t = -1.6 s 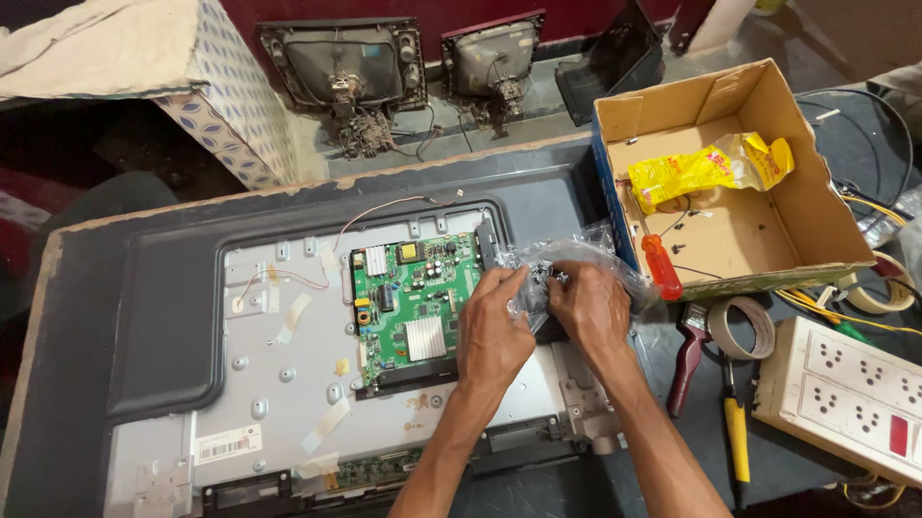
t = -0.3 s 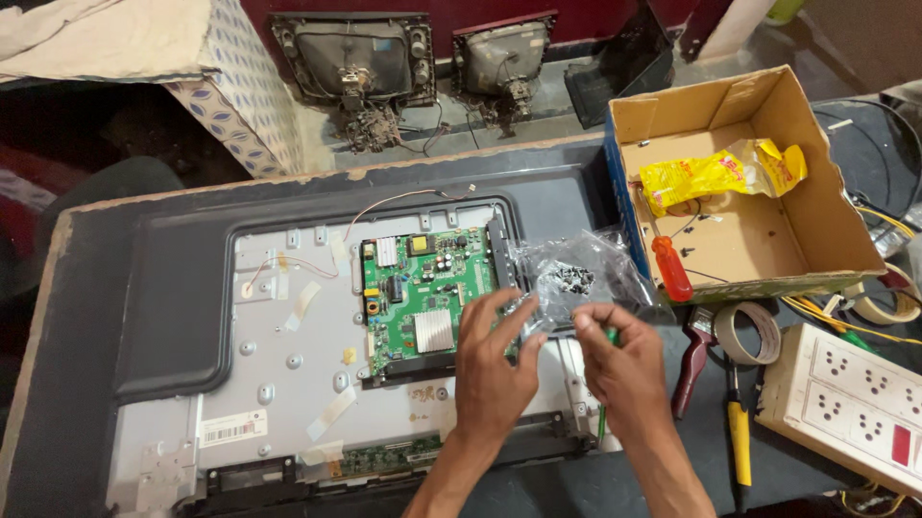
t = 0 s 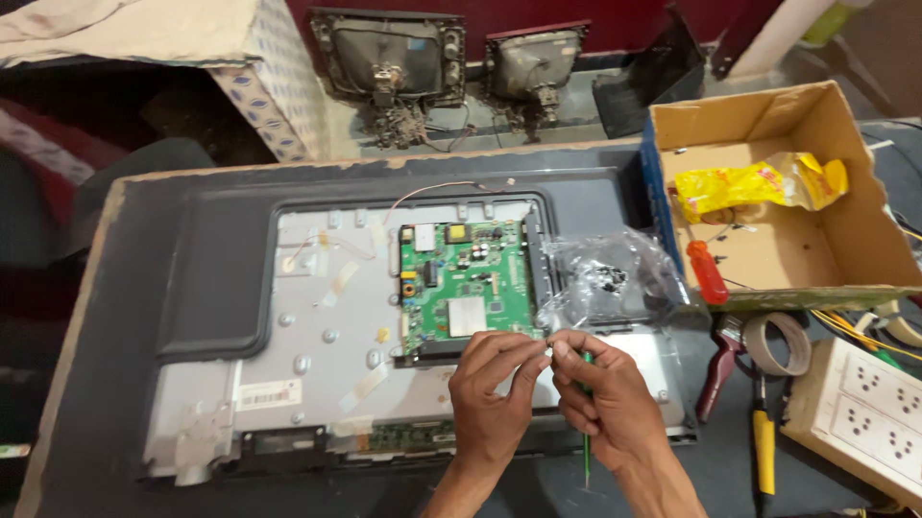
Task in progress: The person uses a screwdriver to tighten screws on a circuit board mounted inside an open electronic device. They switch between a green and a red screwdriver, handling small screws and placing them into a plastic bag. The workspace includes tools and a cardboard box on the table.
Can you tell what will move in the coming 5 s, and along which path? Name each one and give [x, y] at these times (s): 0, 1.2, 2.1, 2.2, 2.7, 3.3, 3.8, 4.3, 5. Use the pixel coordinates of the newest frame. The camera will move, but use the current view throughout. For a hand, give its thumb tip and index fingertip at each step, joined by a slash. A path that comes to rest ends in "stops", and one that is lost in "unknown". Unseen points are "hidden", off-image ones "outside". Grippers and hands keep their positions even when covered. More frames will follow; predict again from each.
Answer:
green screwdriver: [588, 403] [447, 380] [438, 378] [441, 377] [443, 366] [433, 359] [434, 356] [429, 357] [421, 358]
small metal screw: [549, 350] [408, 357] stops
left hand: [544, 357]/[540, 343] [391, 378]/[379, 346] [393, 373]/[391, 359] [394, 372]/[392, 358] [398, 370]/[395, 361] stops
right hand: [562, 346]/[552, 347] [423, 364]/[428, 358] [414, 362]/[420, 353] [417, 366]/[422, 352] [442, 370]/[457, 346] [431, 365]/[441, 350] [432, 360]/[445, 345] [426, 361]/[433, 345] [425, 362]/[415, 334]

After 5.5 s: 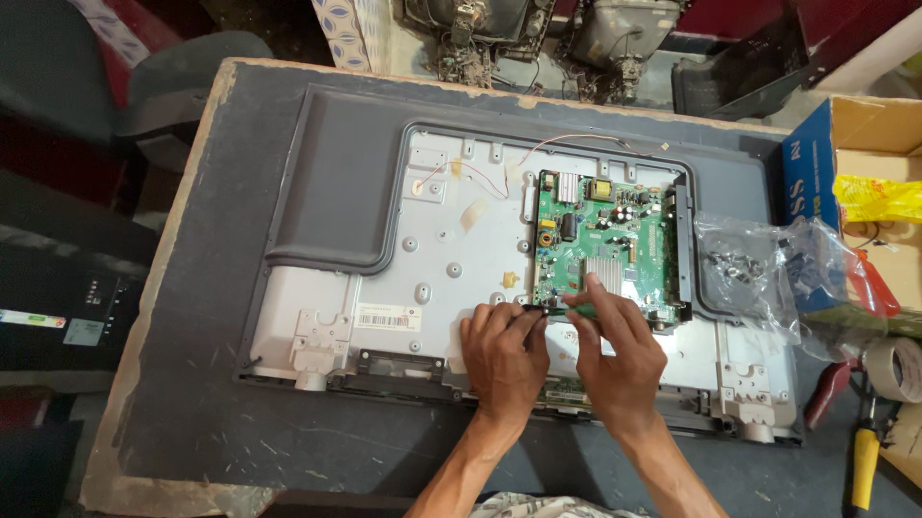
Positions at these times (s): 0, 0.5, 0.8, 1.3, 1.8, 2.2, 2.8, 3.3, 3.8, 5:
green screwdriver: [578, 309] [573, 314] [577, 317] [588, 324] [593, 330] [597, 332] [625, 339] [671, 391] [747, 416] [801, 328]
left hand: [544, 321]/[538, 313] [545, 322]/[539, 313] [545, 323]/[539, 314] [543, 327]/[536, 313] [545, 328]/[540, 315] [547, 330]/[539, 315] [574, 344]/[574, 312] [630, 364]/[631, 344] [700, 372]/[699, 366] [749, 282]/[751, 285]
right hand: [577, 311]/[588, 271] [573, 316]/[583, 279] [577, 314]/[583, 279] [573, 317]/[592, 287] [579, 324]/[594, 288] [577, 318]/[593, 282] [602, 337]/[627, 288] [643, 401]/[651, 382] [710, 417]/[676, 429] [772, 329]/[743, 345]

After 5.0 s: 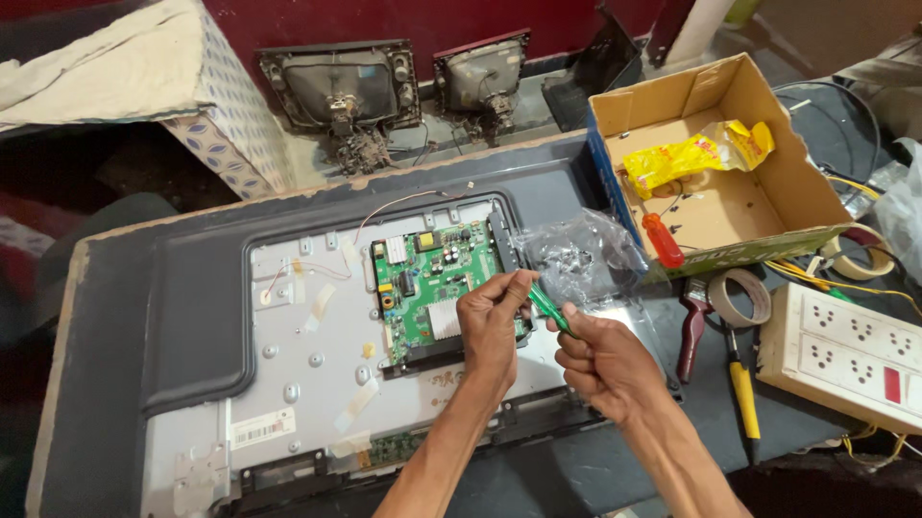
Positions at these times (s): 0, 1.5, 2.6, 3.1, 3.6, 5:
green screwdriver: [549, 308] [673, 246] stops
red screwdriver: [660, 237] hidden [414, 360] [437, 347] [438, 350] [443, 353]
left hand: [528, 277]/[537, 277] [382, 367]/[382, 340] [420, 363]/[426, 342] [421, 360]/[427, 342] [420, 363]/[430, 345] [393, 380]/[407, 341]

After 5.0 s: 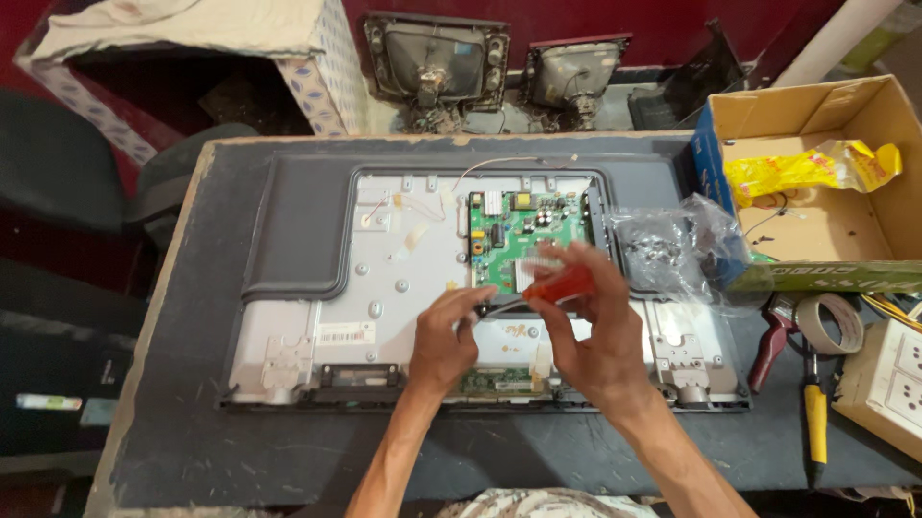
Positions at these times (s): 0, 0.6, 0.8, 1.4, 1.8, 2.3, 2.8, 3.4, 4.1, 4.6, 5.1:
green screwdriver: [755, 264] [755, 264] [755, 264] [755, 264] [755, 264] [868, 250] outside [640, 333] [513, 306] stops
red screwdriver: [549, 288] [532, 357] [530, 361] [537, 319] [563, 334] [636, 330] [837, 236] [793, 236] stops
left hand: [468, 320]/[490, 286] [499, 335]/[513, 325] [500, 344]/[510, 334] [566, 322]/[565, 305] [565, 348]/[562, 335] [607, 387]/[604, 374] [792, 274]/[799, 265] [545, 347]/[560, 314] [466, 317]/[465, 301] stops
right hand: [533, 306]/[568, 253] [603, 373]/[660, 302] [716, 338]/[751, 302] outside outside [725, 270]/[724, 257] outside [650, 338]/[694, 312] [510, 311]/[520, 281] stops

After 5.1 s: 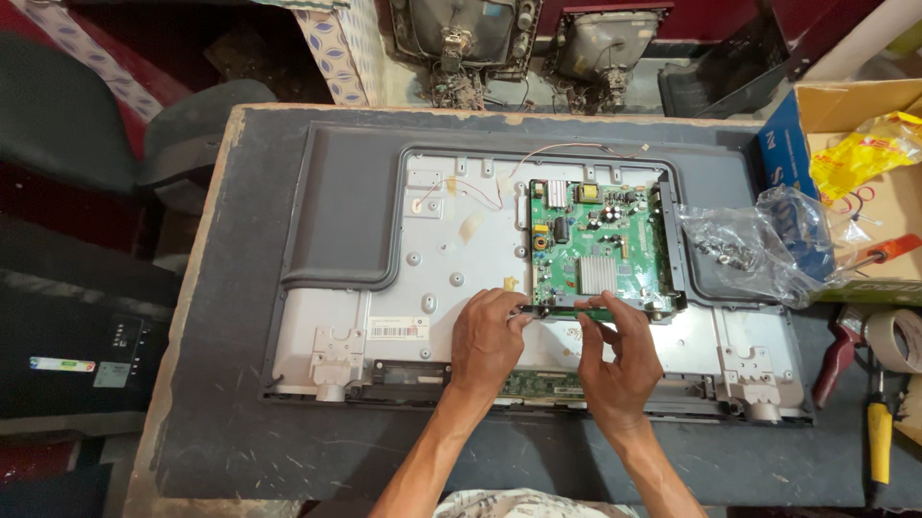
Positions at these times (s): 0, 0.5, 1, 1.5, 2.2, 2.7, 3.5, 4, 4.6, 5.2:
green screwdriver: [585, 314] [576, 309] [576, 308] [578, 315] [583, 307] [581, 304] [577, 307] [576, 307] [659, 306] [670, 334]
right hand: [584, 319]/[603, 291] [577, 313]/[590, 277] [572, 310]/[590, 277] [568, 314]/[586, 282] [579, 311]/[599, 273] [574, 307]/[596, 270] [576, 307]/[590, 272] [579, 309]/[581, 276] [645, 308]/[670, 272] [666, 341]/[665, 295]

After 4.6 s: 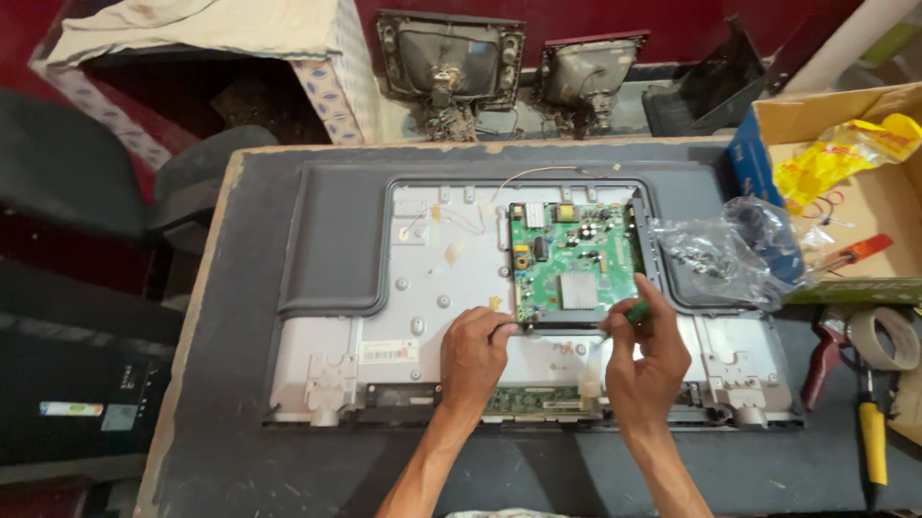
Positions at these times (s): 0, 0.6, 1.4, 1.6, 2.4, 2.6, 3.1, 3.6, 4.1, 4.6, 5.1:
green screwdriver: [631, 315] [650, 338] [743, 279] [726, 286] [715, 274] [713, 271] [706, 264] [676, 298] [645, 334] [611, 372] [609, 378]
small metal screw: hidden hidden hidden hidden hidden hidden hidden hidden [721, 262] [571, 361] [519, 310]
left hand: [513, 326]/[510, 322] [503, 333]/[512, 304] [502, 323]/[509, 291] [495, 320]/[503, 287] [483, 326]/[485, 295] [481, 328]/[482, 297] [486, 330]/[489, 298] [493, 333]/[499, 300] [504, 360]/[503, 333] [562, 368]/[567, 353] [514, 319]/[517, 311]
right hand: [616, 317]/[635, 282] [643, 349]/[637, 304] [733, 277]/[724, 253] [723, 286]/[701, 262] [709, 252]/[703, 257] [708, 254]/[703, 259] [711, 259]/[707, 263] [713, 261]/[709, 266] [715, 266]/[719, 266] [577, 362]/[573, 372] [574, 363]/[570, 364]

